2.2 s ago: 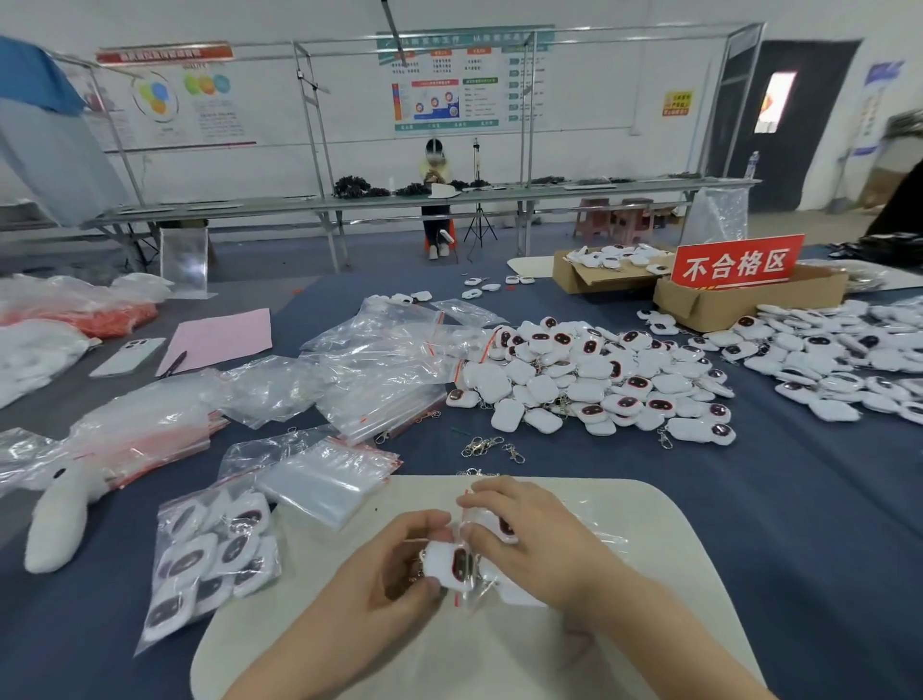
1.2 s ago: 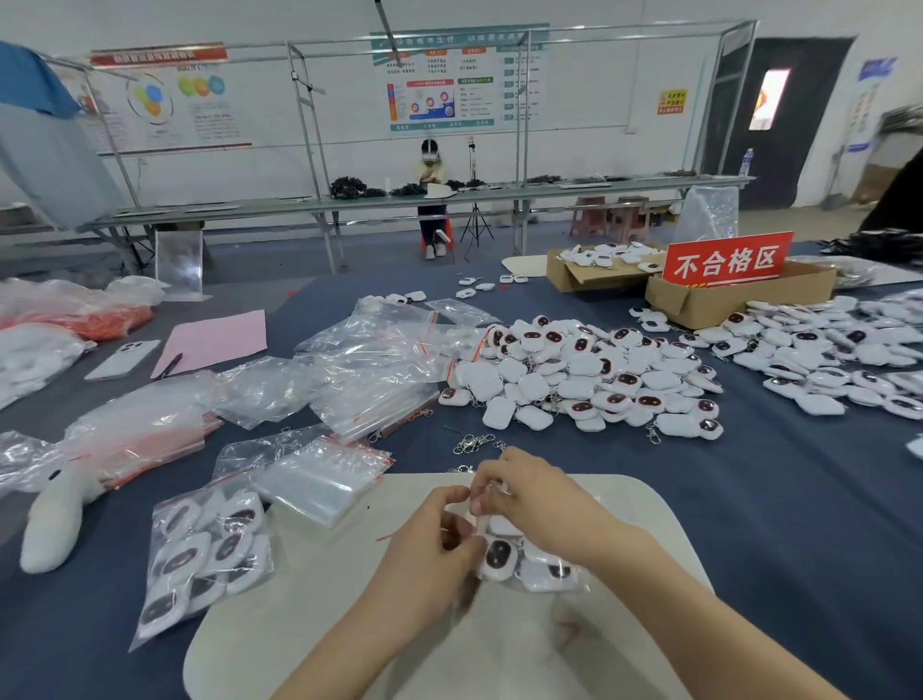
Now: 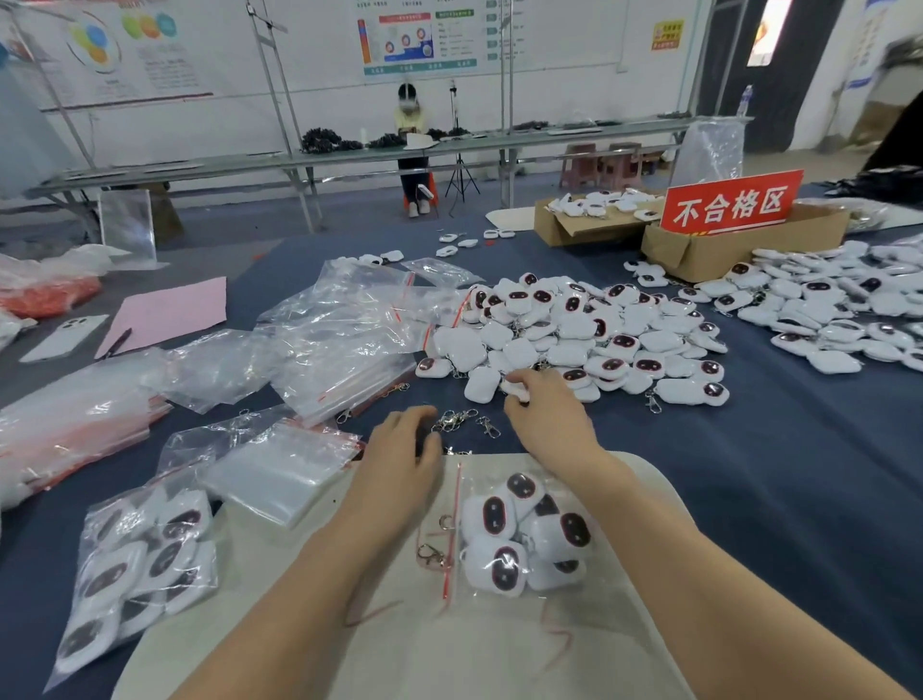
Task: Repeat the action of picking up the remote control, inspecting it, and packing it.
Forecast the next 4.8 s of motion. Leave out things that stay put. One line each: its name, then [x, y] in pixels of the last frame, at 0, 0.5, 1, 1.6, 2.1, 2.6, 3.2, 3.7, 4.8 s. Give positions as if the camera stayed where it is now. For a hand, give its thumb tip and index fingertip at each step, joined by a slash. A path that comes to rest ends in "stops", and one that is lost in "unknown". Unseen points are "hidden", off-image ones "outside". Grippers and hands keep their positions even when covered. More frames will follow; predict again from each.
left hand: [436, 429]/[436, 406] [482, 375]/[487, 380] [474, 365]/[483, 361] [469, 379]/[483, 379] [487, 387]/[495, 370] [490, 386]/[494, 370] [482, 380]/[486, 363] [470, 395]/[461, 382] [480, 389]/[479, 355]
right hand: [512, 392]/[508, 373] [506, 387]/[500, 368] [492, 374]/[490, 369] [483, 382]/[483, 380] [499, 371]/[490, 375] [496, 372]/[486, 367] [488, 374]/[481, 351] [482, 385]/[482, 359] [488, 382]/[489, 366]

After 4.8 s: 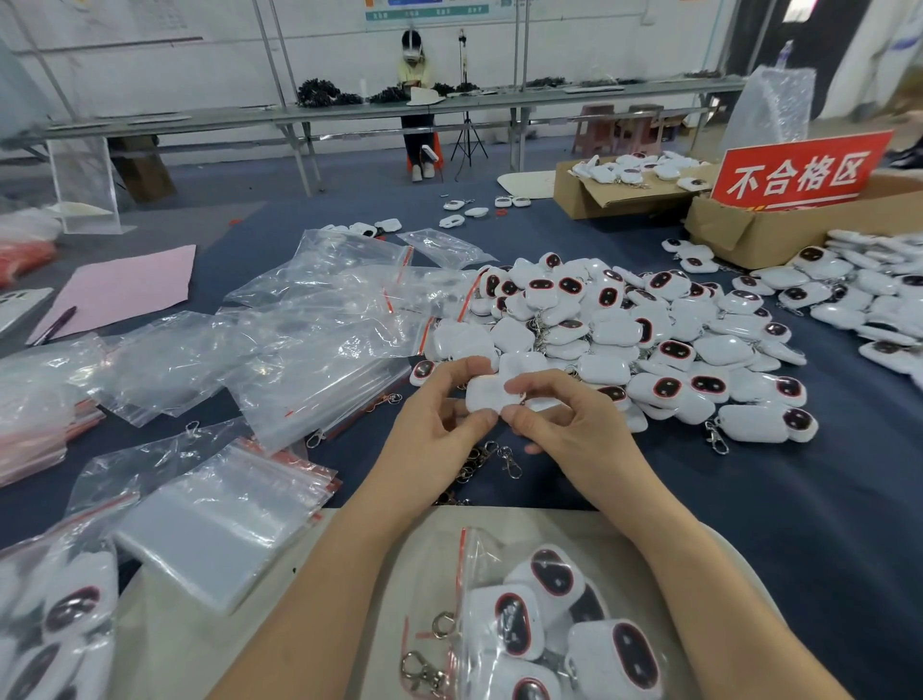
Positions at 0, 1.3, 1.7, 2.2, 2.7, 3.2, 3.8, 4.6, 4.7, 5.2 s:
clear zip bag with red seal: [560, 623] [560, 623] [560, 623] [560, 623] [560, 623] [560, 623] [560, 623] [576, 645] [580, 653] [577, 637]
white keychain remote control: [493, 393] [503, 398] [505, 401] [497, 395] [495, 398] [496, 402] [505, 398] [431, 535] [415, 556] [459, 589]
left hand: [492, 413]/[493, 367] [491, 394]/[510, 403] [494, 396]/[510, 389] [475, 392]/[496, 372] [469, 389]/[491, 380] [474, 385]/[488, 384] [493, 379]/[513, 370] [414, 531]/[437, 514] [417, 561]/[434, 510] [451, 609]/[467, 582]
right hand: [504, 405]/[507, 385] [510, 395]/[499, 391] [510, 397]/[506, 395] [508, 408]/[513, 375] [515, 402]/[511, 377] [508, 400]/[502, 381] [516, 389]/[511, 383] [482, 507]/[469, 509] [457, 526]/[449, 523] [453, 518]/[454, 529]

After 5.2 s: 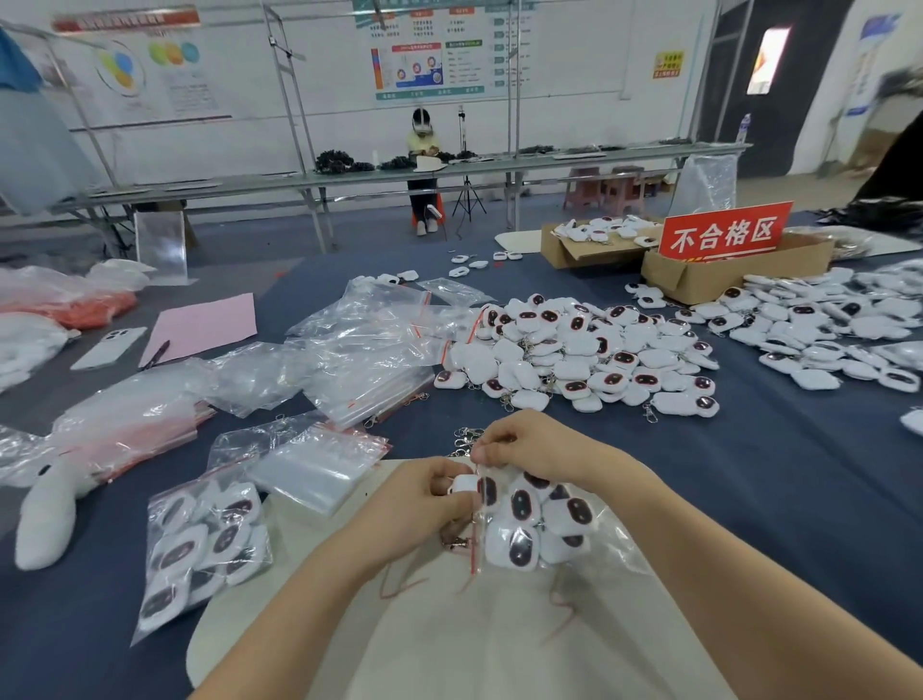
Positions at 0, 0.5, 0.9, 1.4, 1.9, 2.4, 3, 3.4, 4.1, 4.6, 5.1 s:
white keychain remote control: [475, 489] [495, 479] stops
white keychain remote control: [529, 400] [529, 400] [529, 400] [524, 394] [504, 388] [483, 392] stops
left hand: [470, 499]/[479, 486] [470, 491]/[480, 498] [466, 482]/[472, 479] [481, 412]/[471, 393] [483, 383]/[491, 380] [485, 398]/[487, 381] [477, 392]/[483, 392] [475, 393]/[483, 392] [479, 394]/[486, 390] [486, 399]/[485, 381] [485, 400]/[484, 382]
right hand: [470, 452]/[471, 459] [465, 448]/[462, 452] [458, 466]/[457, 475] [510, 395]/[522, 369] [503, 407]/[494, 395] [491, 396]/[483, 377] [491, 397]/[480, 382] [492, 396]/[480, 382] [493, 394]/[483, 382] stops

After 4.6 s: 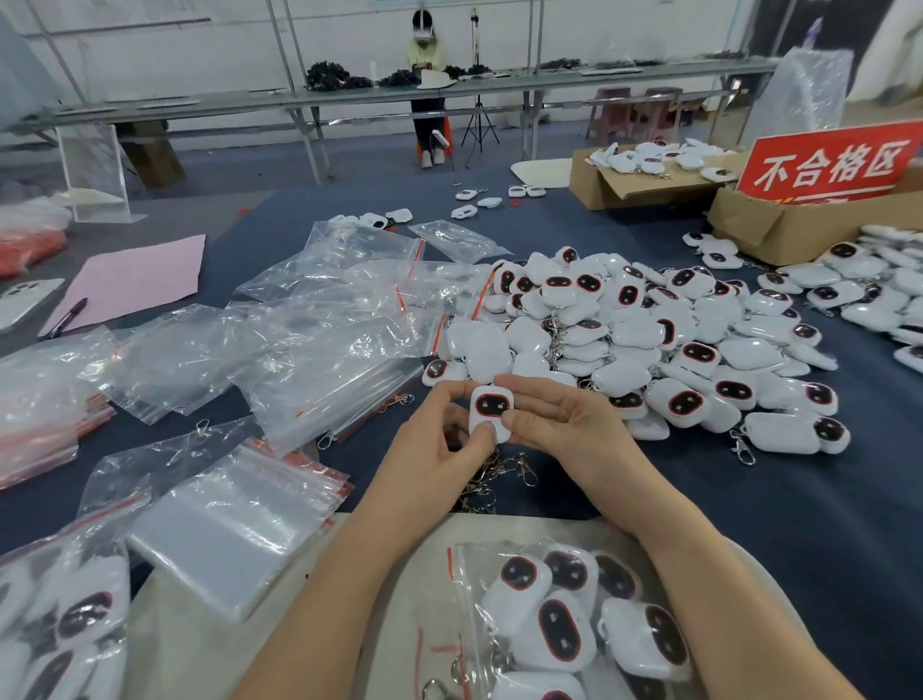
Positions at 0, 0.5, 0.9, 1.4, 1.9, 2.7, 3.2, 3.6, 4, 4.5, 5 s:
white keychain remote control: [490, 413] [492, 410] [488, 399] [491, 394] [485, 393] [490, 401] [486, 399] [488, 400] [488, 380] [487, 381] [486, 395]
left hand: [498, 422]/[497, 393] [496, 420]/[495, 393] [482, 411]/[483, 392] [489, 402]/[483, 367] [477, 396]/[487, 382] [471, 386]/[494, 390] [486, 387]/[488, 388] [487, 389]/[490, 387] [476, 384]/[491, 371] [468, 384]/[485, 372] [482, 387]/[487, 381]
right hand: [505, 418]/[494, 379] [503, 415]/[493, 378] [502, 408]/[495, 388] [502, 410]/[497, 368] [495, 408]/[487, 368] [501, 395]/[482, 377] stops

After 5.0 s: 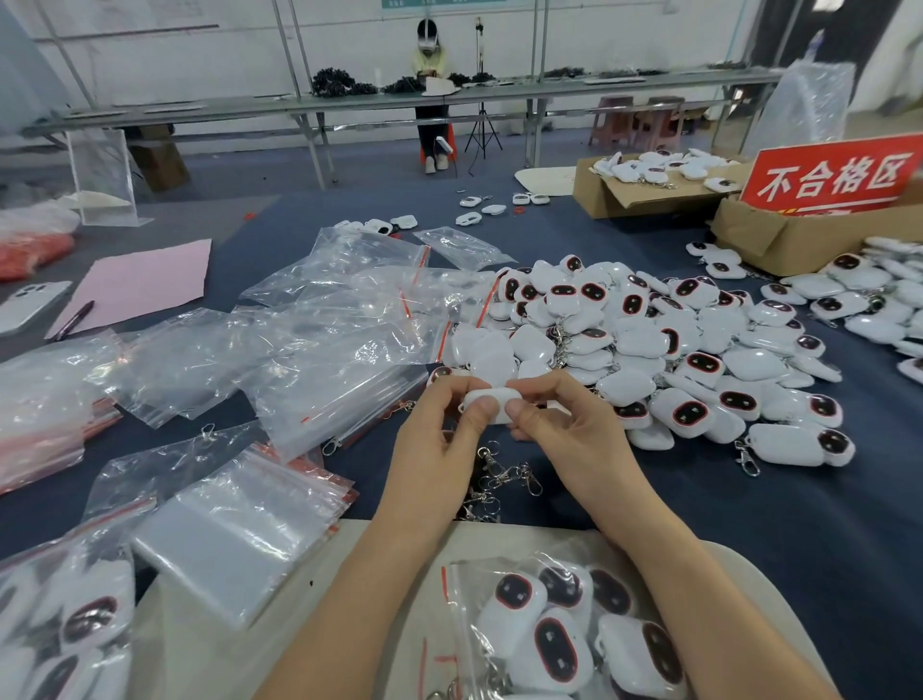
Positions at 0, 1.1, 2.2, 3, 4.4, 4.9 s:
clear zip bag with red seal: [568, 631] [568, 631] [568, 631] [568, 631] [568, 631] [585, 616]
white keychain remote control: [492, 404] [500, 407] [495, 403] [498, 410] [487, 416] [420, 514]
left hand: [487, 395]/[492, 389] [503, 396]/[508, 401] [481, 403]/[492, 389] [479, 393]/[495, 404] [472, 393]/[483, 409] [434, 551]/[431, 507]
right hand: [507, 402]/[507, 392] [517, 401]/[505, 396] [512, 412]/[512, 387] [519, 398]/[511, 390] [519, 407]/[503, 399] [466, 500]/[445, 493]

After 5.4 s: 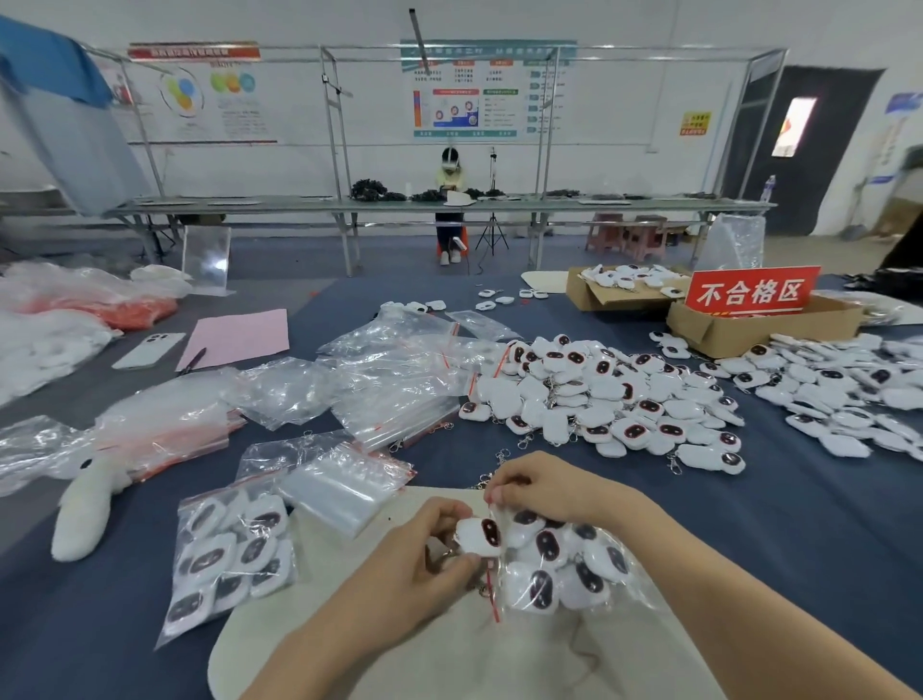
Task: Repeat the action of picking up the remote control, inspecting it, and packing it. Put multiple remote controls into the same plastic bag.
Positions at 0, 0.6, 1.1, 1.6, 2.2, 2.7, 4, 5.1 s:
white keychain remote control: [477, 535] [480, 530] [482, 523] [489, 525] [505, 533] [527, 527] [524, 534] hidden
left hand: [481, 558]/[473, 518] [475, 548]/[477, 513] [477, 541]/[480, 509] [484, 539]/[489, 509] [492, 545]/[509, 516] [516, 543]/[525, 507] [502, 503]/[502, 531] [499, 491]/[502, 512]
right hand: [491, 490]/[483, 498] [509, 458]/[501, 470] [544, 471]/[534, 479] [509, 496]/[510, 505] [513, 493]/[508, 504] [515, 486]/[509, 497] [575, 424]/[559, 436] [510, 469]/[506, 483]

